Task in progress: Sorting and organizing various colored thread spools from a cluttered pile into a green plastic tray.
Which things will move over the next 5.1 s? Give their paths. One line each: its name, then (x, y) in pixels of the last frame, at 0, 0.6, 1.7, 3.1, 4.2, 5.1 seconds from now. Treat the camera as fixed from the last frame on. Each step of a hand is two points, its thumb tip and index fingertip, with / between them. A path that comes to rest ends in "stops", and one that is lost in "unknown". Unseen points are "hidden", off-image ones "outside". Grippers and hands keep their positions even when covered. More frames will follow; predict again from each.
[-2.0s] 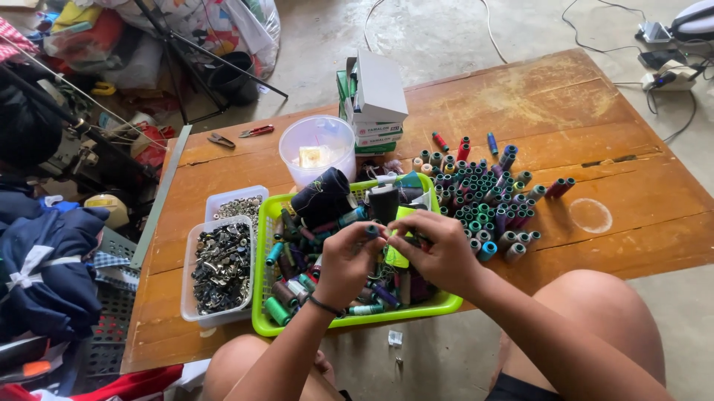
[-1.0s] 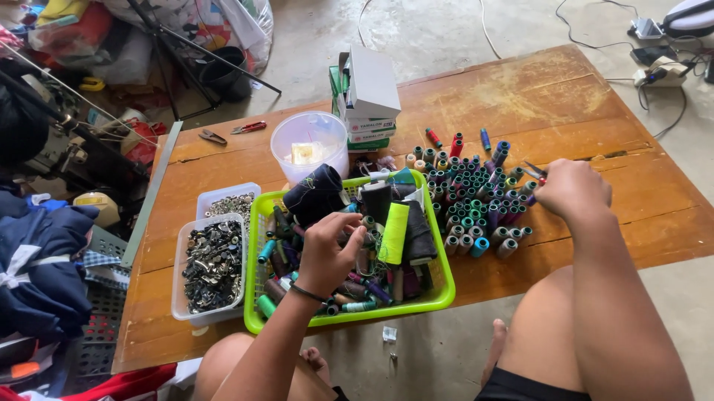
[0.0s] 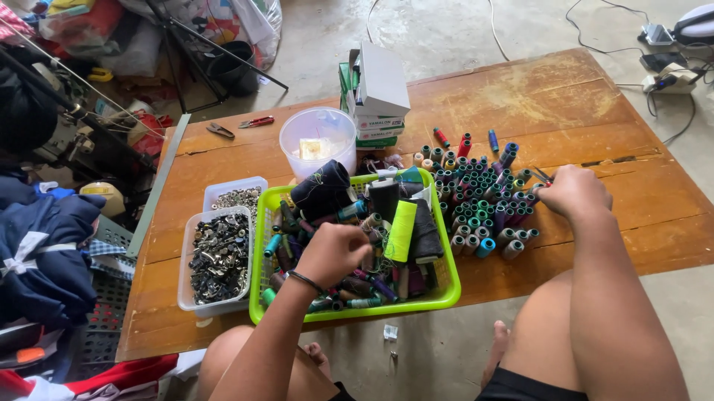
red-handled thread snips: (542, 177) (518, 162) (417, 237) (445, 205) (434, 215) (518, 153)
magenta thread spool: (360, 275) (353, 261) (386, 227) (381, 215) (396, 226) hidden
left hand: (368, 247)/(369, 255) (338, 261)/(350, 260) (381, 230)/(380, 233) (373, 223)/(371, 213) (388, 234)/(388, 230) (370, 231)/(376, 242)
right hand: (536, 190)/(553, 202) (508, 165)/(518, 165) (395, 233)/(398, 225) (430, 210)/(432, 190) (404, 220)/(400, 213) (496, 171)/(512, 159)

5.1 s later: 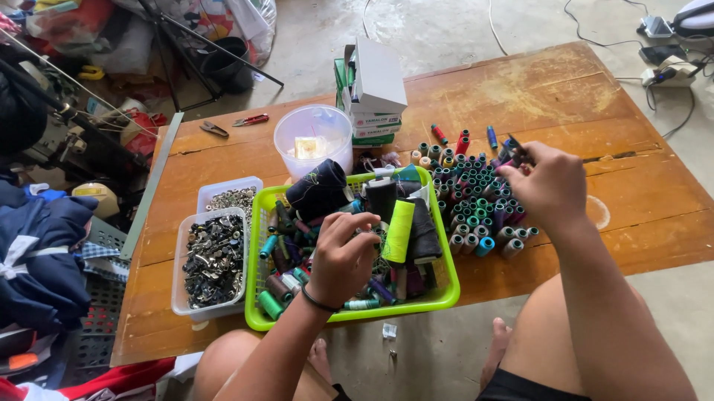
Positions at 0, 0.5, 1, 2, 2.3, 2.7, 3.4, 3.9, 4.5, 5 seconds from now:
red-handled thread snips: (519, 151) (538, 152) (539, 150) (533, 160) (534, 160) (534, 156) (441, 220) (434, 229) (429, 225) (437, 220)
violet thread spool: (382, 291) (382, 291) (382, 291) (382, 291) (382, 291) (383, 292) (395, 266) (397, 230) (396, 222) (400, 216)
left hand: (368, 234)/(374, 245) (369, 234)/(372, 246) (367, 234)/(371, 245) (362, 258)/(363, 268) (349, 286)/(358, 294) (368, 287)/(386, 289) (391, 275)/(400, 264) (387, 249)/(388, 243) (398, 245)/(402, 247) (364, 227)/(361, 199)
right hand: (496, 170)/(513, 158) (534, 168)/(540, 163) (536, 164)/(543, 150) (531, 174)/(535, 166) (530, 174)/(537, 165) (526, 169)/(538, 162) (413, 225)/(414, 216) (405, 236)/(404, 225) (404, 229)/(403, 216) (409, 226)/(408, 211)

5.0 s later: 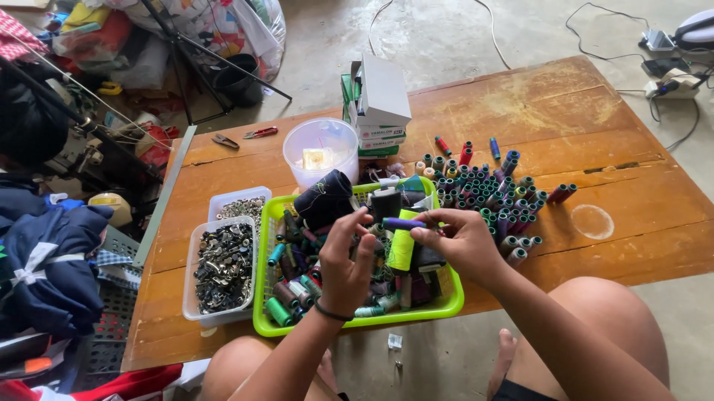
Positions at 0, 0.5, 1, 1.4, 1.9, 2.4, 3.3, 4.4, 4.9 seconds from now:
red-handled thread snips: (440, 228) (446, 215) (430, 245) (450, 229) (453, 226) (511, 185) (493, 190) stops
violet thread spool: (403, 224) (384, 228) (398, 237) (392, 231) (411, 217) (498, 200) (485, 202) stops
left hand: (368, 235)/(366, 208) (371, 232)/(370, 221) (383, 242)/(383, 232) (379, 239)/(377, 230) (369, 231)/(387, 241) (372, 236)/(382, 239) (374, 245)/(380, 244) (351, 270)/(350, 257) (352, 265)/(355, 266)
right hand: (412, 234)/(411, 220) (426, 223)/(422, 201) (409, 256)/(408, 248) (431, 240)/(431, 223) (423, 223)/(423, 212) (502, 198)/(513, 189) (496, 200)/(499, 186) stops

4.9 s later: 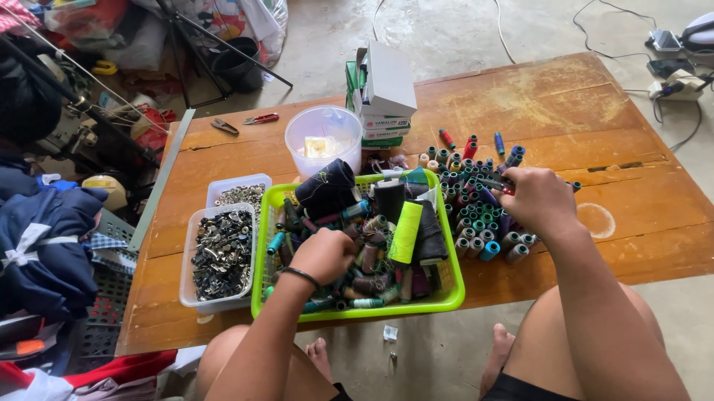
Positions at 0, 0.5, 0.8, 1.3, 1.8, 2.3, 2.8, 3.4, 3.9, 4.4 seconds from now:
red-handled thread snips: (500, 186) (499, 187) (493, 184) (444, 233) (436, 233) (469, 209) (440, 231) (475, 207) (543, 197) (521, 203)
gray-beige thread spool: hidden (380, 228) (371, 229) (404, 233) (400, 229) (387, 221) (394, 227) (434, 201) (539, 213) hidden
left hand: (353, 256)/(356, 257) (366, 250)/(368, 235) (380, 241)/(375, 203) (401, 246)/(388, 202) (393, 238)/(390, 219) (380, 231)/(375, 216) (385, 234)/(383, 222) (386, 234)/(386, 209) (388, 237)/(393, 231) (388, 238)/(388, 236)
right hand: (497, 196)/(502, 183) (497, 197)/(503, 183) (484, 192)/(487, 179) (412, 236)/(410, 221) (407, 235)/(407, 217) (451, 198)/(438, 221) (406, 236)/(411, 207) (447, 202)/(444, 196) (542, 215)/(560, 217) (525, 224)/(536, 219)

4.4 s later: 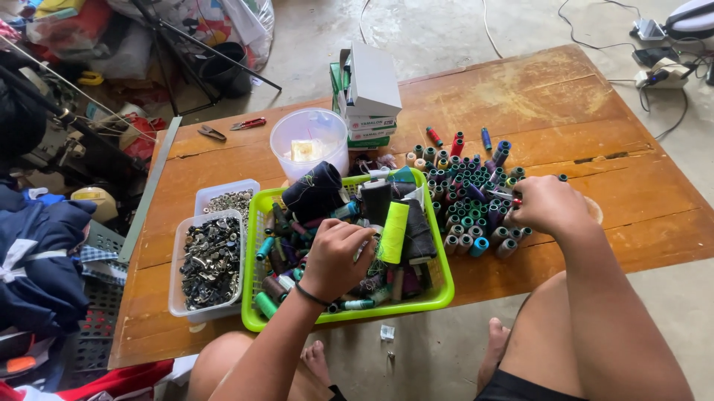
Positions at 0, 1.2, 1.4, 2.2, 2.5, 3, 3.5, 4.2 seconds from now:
red-handled thread snips: (507, 198) (403, 283) (409, 271) (436, 220) (440, 208) (450, 201) (441, 209) (545, 175)
pale lavender thread spool: hidden (401, 288) (403, 278) (410, 238) (409, 235) (405, 224) (392, 229) (542, 200)
left hand: (374, 239)/(375, 237) (366, 269)/(371, 267) (360, 246)/(368, 246) (354, 247)/(359, 243) (366, 258)/(363, 249) (368, 245)/(367, 214) (393, 239)/(386, 229) (327, 212)/(335, 218)
right hand: (511, 219)/(521, 213) (412, 285)/(397, 280) (405, 293)/(389, 289) (412, 241)/(409, 221) (412, 226)/(412, 212) (419, 213)/(416, 205) (401, 223)/(409, 210) (540, 201)/(548, 196)

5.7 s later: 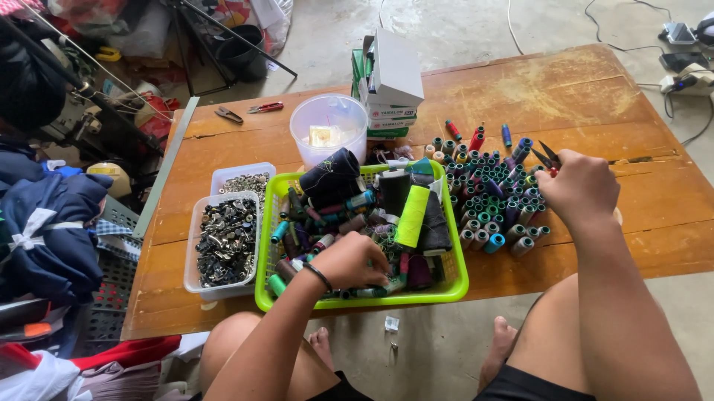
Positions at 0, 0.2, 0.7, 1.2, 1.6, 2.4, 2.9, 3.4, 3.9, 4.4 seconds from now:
red-handled thread snips: (548, 159) (543, 159) (496, 185) hidden hidden (424, 219) (422, 232) hidden hidden hidden
large neon yellow thread spool: (412, 216) (412, 216) (420, 220) (387, 250) (399, 229) (401, 218) (368, 192) (332, 197) (325, 203) (325, 203)
left hand: (388, 283)/(386, 276) (402, 266)/(399, 270) (373, 231)/(368, 235) (369, 233)/(374, 202) (357, 207)/(358, 215) (388, 237)/(379, 239) (366, 214)/(379, 196) (375, 246)/(365, 242) (376, 244)/(367, 242) (377, 256)/(371, 245)
right hand: (542, 175)/(558, 182) (536, 171)/(550, 176) (478, 187)/(485, 180) (406, 282)/(396, 249) (426, 249)/(413, 223) (432, 222)/(418, 202) (432, 236)/(412, 224) (404, 252)/(405, 256) (399, 256)/(397, 260) (400, 259)/(394, 262)

